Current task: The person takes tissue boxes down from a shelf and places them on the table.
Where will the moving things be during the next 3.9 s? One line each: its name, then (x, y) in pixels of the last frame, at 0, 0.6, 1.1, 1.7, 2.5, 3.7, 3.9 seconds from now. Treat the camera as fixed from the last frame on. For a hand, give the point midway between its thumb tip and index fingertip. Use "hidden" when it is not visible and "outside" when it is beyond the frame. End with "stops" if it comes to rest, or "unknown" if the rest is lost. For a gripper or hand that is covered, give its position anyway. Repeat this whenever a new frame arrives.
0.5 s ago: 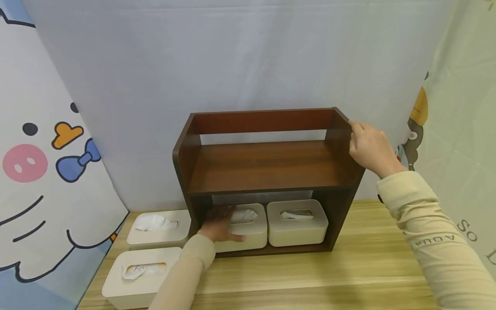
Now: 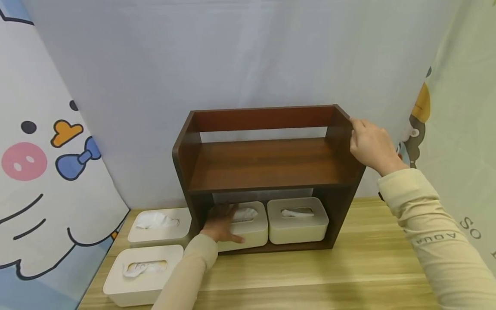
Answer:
cream tissue box: (239, 225) (240, 226) (240, 228) (241, 243) (234, 269) (229, 275) (225, 281)
left hand: (238, 218) (239, 220) (239, 222) (242, 235) (236, 259) (231, 268) (226, 274)

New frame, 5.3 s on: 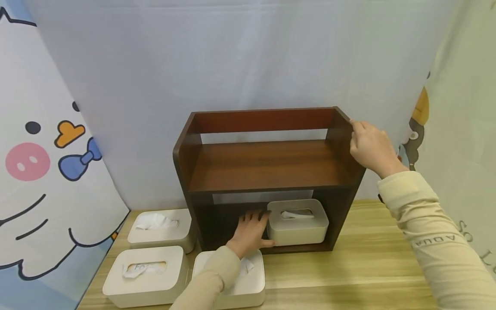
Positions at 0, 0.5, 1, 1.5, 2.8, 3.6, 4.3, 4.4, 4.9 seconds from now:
cream tissue box: (298, 222) (298, 223) (298, 222) (297, 222) (296, 225) (297, 226) (302, 237) (302, 239) (310, 258)
left hand: (269, 222) (275, 216) (278, 219) (280, 216) (287, 219) (288, 220) (291, 230) (292, 233) (300, 251)

